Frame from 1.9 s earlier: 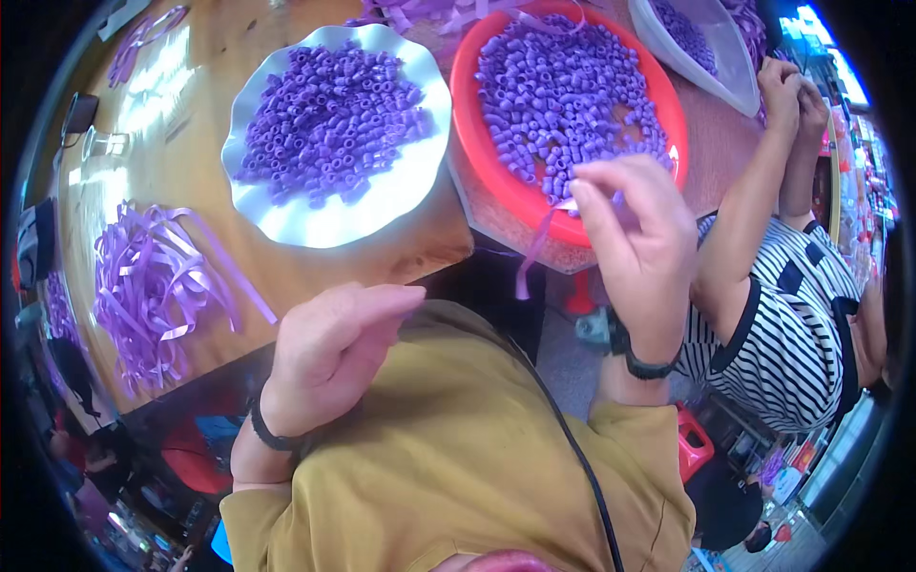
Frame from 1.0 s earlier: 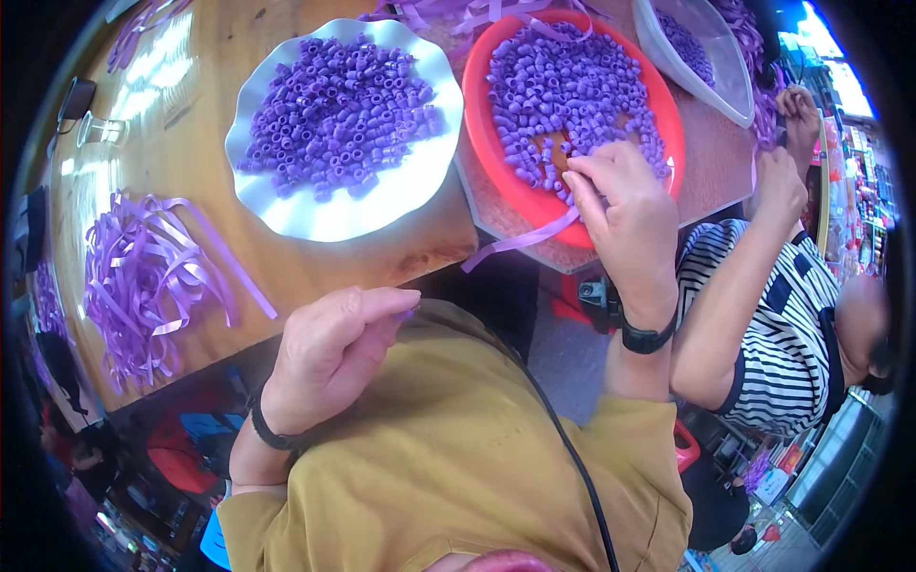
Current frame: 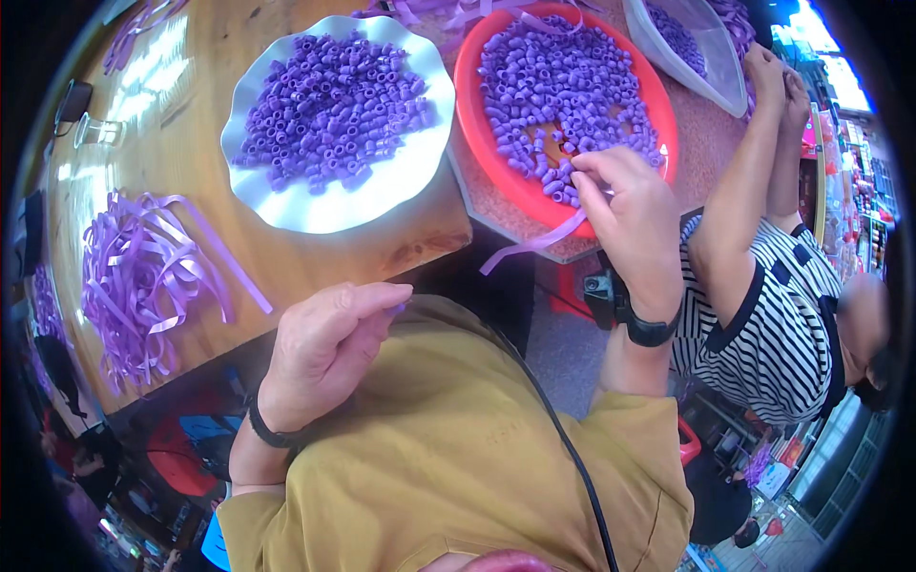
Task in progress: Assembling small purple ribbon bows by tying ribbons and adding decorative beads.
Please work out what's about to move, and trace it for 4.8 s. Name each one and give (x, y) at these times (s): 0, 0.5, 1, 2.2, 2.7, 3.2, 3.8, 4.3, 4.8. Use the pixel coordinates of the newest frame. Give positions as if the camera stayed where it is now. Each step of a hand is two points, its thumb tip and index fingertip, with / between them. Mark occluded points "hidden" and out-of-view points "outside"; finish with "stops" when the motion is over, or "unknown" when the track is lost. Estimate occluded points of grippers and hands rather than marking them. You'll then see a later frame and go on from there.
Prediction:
purple satin ribbon: (551, 237) (553, 242) (585, 250) (428, 329) (431, 303) (424, 310) (424, 266) (391, 293) (400, 298)
thin metal needle: hidden hidden hidden (432, 279) (429, 280) (395, 285) (370, 285) (374, 277) (332, 284)
purple bead: (399, 307) (399, 306) hidden (420, 286) (417, 287) (407, 285) (357, 294) hidden hidden
purple bead: hidden hidden (587, 203) (435, 273) (434, 271) (416, 276) hidden hidden hidden
left hand: (381, 311)/(403, 293) (380, 313)/(401, 293) (370, 317)/(400, 286) (392, 305)/(411, 265) (389, 299)/(410, 267) (381, 299)/(391, 254) (356, 309)/(363, 273) (360, 295)/(385, 286) (328, 308)/(334, 287)
right hand: (587, 178)/(586, 162) (587, 178)/(588, 159) (603, 210)/(589, 182) (451, 281)/(437, 251) (450, 279)/(432, 251) (424, 291)/(412, 258) (454, 254)/(445, 217) (423, 279)/(409, 275) (481, 263)/(474, 250)

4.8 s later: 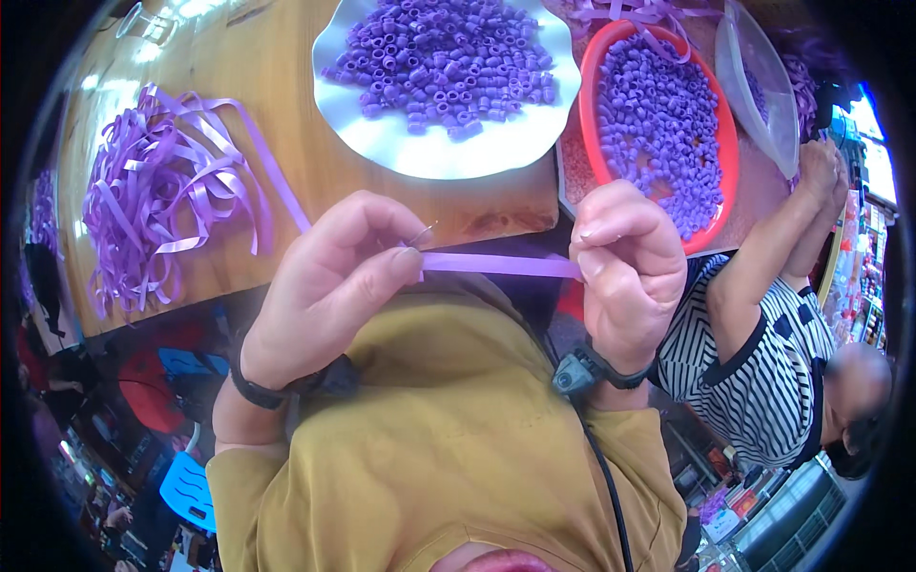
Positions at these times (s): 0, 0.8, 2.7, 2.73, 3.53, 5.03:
purple satin ribbon: (501, 265) (426, 279) hidden hidden (428, 270) (405, 290)
thin metal needle: (422, 233) (417, 249) (421, 283) (421, 283) (411, 271) (315, 309)
left hand: (415, 258)/(420, 236) (397, 281)/(405, 253) (391, 301)/(425, 262) (392, 300)/(425, 261) (389, 291)/(407, 256) (304, 319)/(292, 329)
right hand: (581, 249)/(592, 236) (445, 291)/(421, 251) (458, 280)/(457, 271) (458, 279)/(457, 270) (445, 282)/(444, 276) (493, 282)/(486, 268)

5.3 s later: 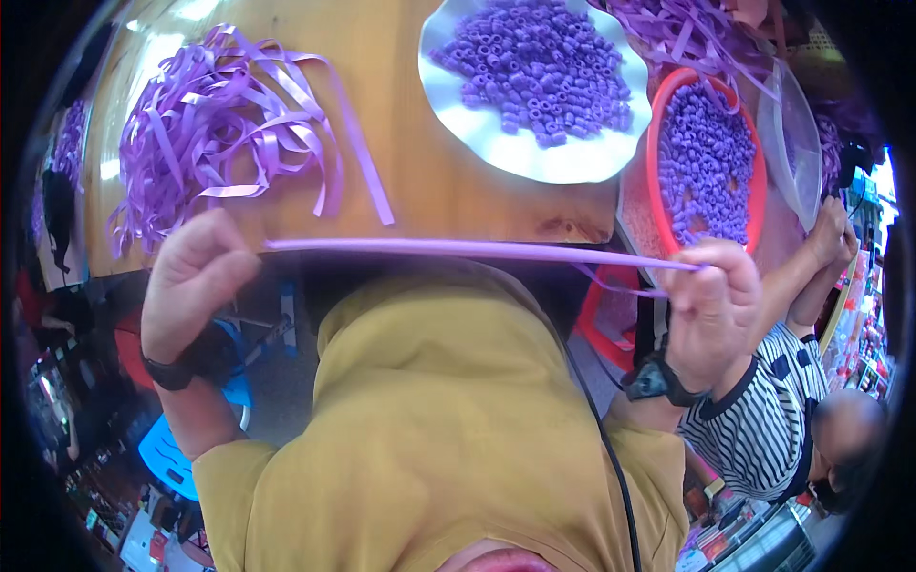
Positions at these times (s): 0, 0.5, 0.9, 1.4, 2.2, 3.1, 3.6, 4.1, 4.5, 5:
purple satin ribbon: (479, 250) (513, 272) (485, 330) (462, 303) (504, 292) (499, 306) (634, 207) (747, 2) hidden hidden
thin metal needle: (353, 282) (297, 289) (341, 316) (403, 321) (426, 303) hidden hidden hidden hidden (440, 183)
left hand: (246, 251)/(239, 263) (283, 297)/(276, 304) (333, 327)/(313, 329) (393, 332)/(373, 327) (407, 310)/(397, 304) (378, 291)/(369, 249) (435, 284)/(441, 287) (362, 275)/(379, 274) (345, 282)/(363, 290) (395, 197)/(429, 180)
right hand: (712, 273)/(691, 255) (822, 274)/(807, 260) (641, 307)/(606, 243) (426, 339)/(395, 287) (464, 323)/(459, 315) (469, 330)/(462, 223) unknown

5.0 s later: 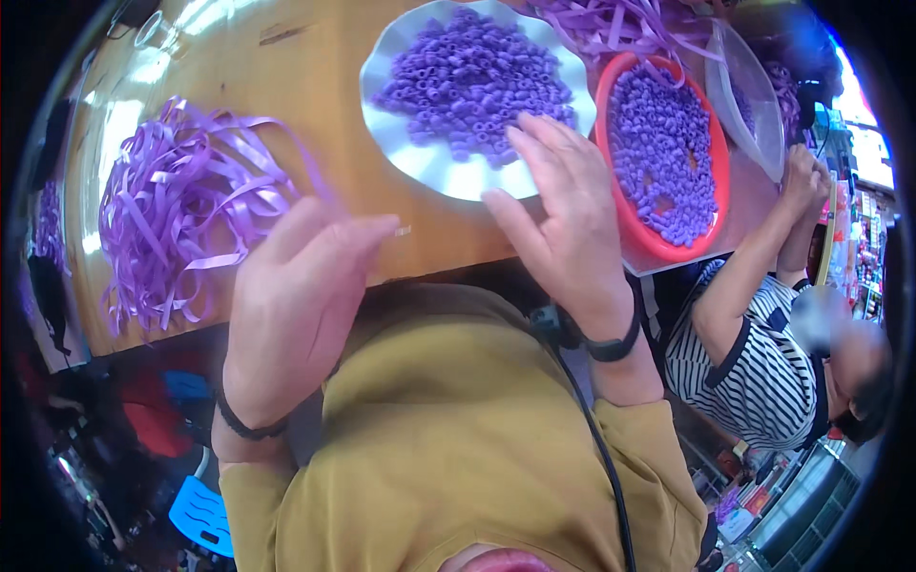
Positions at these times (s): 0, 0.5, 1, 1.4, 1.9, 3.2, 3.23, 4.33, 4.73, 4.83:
thin metal needle: (401, 230) hidden hidden hidden hidden (534, 211) (533, 211) hidden hidden hidden
purple bead: hidden hidden hidden hidden (488, 148) (523, 210) (524, 210) hidden hidden hidden
purple bead: hidden hidden hidden hidden hidden hidden hidden hidden (658, 168) (676, 179)
left hand: (363, 251)/(390, 230) (440, 150)/(448, 143) (439, 149)/(448, 144) (448, 151)/(458, 146) (459, 149)/(476, 136) (488, 225)/(530, 187) (488, 225)/(534, 187) (463, 256)/(495, 236) stops
right hand: (505, 192)/(520, 140) (494, 207)/(506, 148) (493, 211)/(504, 155) (488, 206)/(496, 152) (509, 188)/(510, 148) (523, 229)/(557, 163) (521, 231)/(549, 162) (642, 182)/(641, 169) (663, 182)/(661, 167) (678, 189)/(676, 171)

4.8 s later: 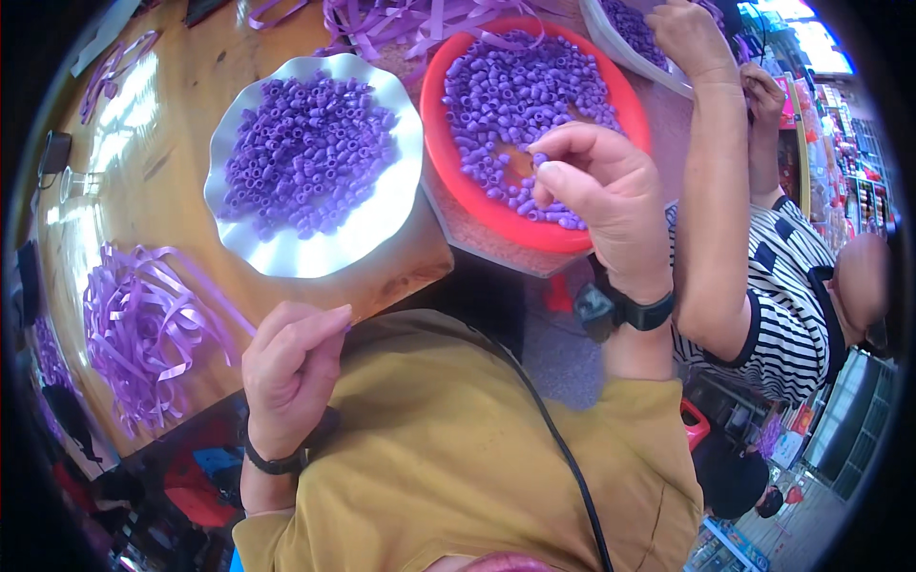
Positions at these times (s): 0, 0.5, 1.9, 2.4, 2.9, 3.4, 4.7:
thin metal needle: hidden hidden (451, 245) (444, 253) (428, 256) (394, 290) (400, 299)
purple bead: hidden hidden (434, 258) (427, 267) (415, 265) (385, 300) (381, 313)
purple bead: (540, 159) (578, 180) (469, 231) (460, 239) (440, 249) (393, 288) (386, 307)
left hand: (334, 331)/(345, 310) (350, 332)/(368, 313) (410, 269)/(425, 241) (405, 270)/(421, 246) (393, 285)/(400, 249) (364, 314)/(364, 295) (366, 329)/(362, 313)
right hand: (547, 169)/(538, 149) (596, 183)/(556, 161) (504, 213)/(470, 161) (496, 218)/(465, 165) (470, 245)/(461, 191) (410, 292)/(415, 227) (390, 330)/(391, 273)

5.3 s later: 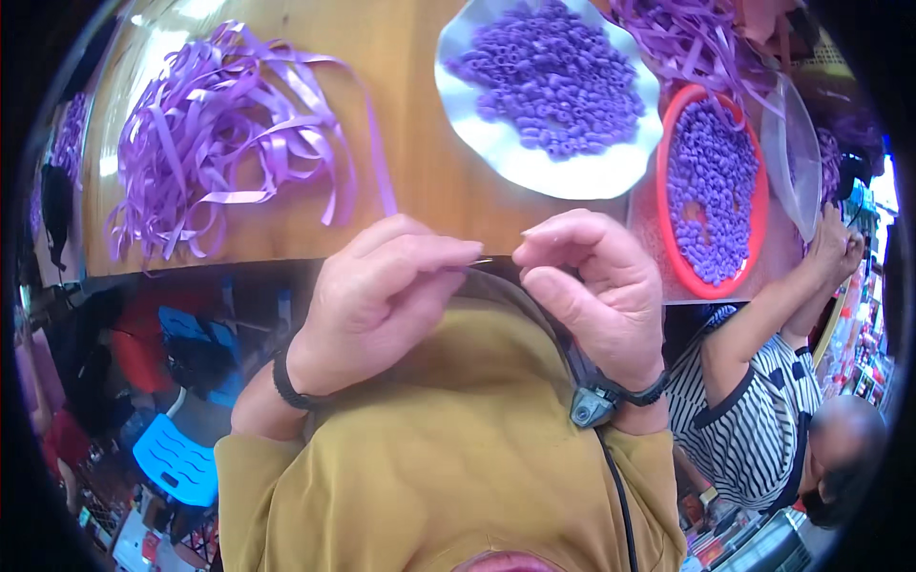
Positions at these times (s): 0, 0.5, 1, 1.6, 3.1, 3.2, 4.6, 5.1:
purple satin ribbon: (379, 157) (379, 157) (361, 169) (361, 167) (391, 104) (385, 102) (409, 125) (411, 136)
thin metal needle: (481, 260) (414, 233) (347, 207) (233, 84) hidden hidden (396, 234) hidden
left hand: (445, 275)/(472, 251) (314, 263)/(316, 240) (320, 231)/(327, 205) (226, 91)/(237, 89) (271, 117)/(290, 90) (283, 141)/(301, 111) (360, 258)/(404, 218) (364, 245)/(399, 221)
right hand: (533, 277)/(538, 230) (442, 250)/(414, 226) (445, 256)/(427, 244) (452, 258)/(437, 250) (475, 200)/(511, 138) (463, 203)/(500, 133) (448, 246)/(442, 221) (443, 246)/(435, 228)

